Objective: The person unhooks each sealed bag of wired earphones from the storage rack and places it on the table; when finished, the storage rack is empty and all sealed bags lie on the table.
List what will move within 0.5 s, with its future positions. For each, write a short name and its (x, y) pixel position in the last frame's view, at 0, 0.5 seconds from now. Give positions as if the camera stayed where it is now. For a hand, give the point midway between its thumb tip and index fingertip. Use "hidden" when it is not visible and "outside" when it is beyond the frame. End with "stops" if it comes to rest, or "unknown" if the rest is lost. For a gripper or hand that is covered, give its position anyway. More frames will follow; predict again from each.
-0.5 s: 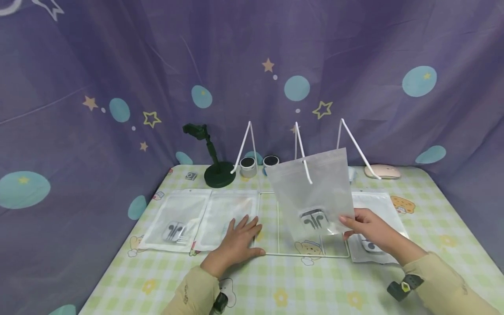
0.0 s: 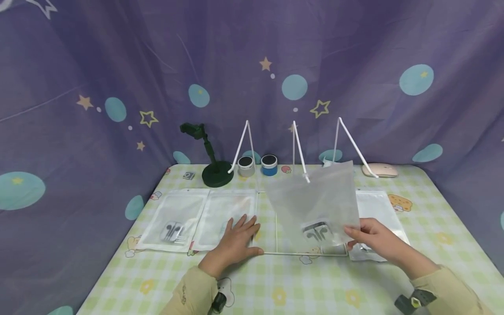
translucent sealed bag of wired earphones: (313, 207) (336, 212)
right hand: (336, 231) (354, 234)

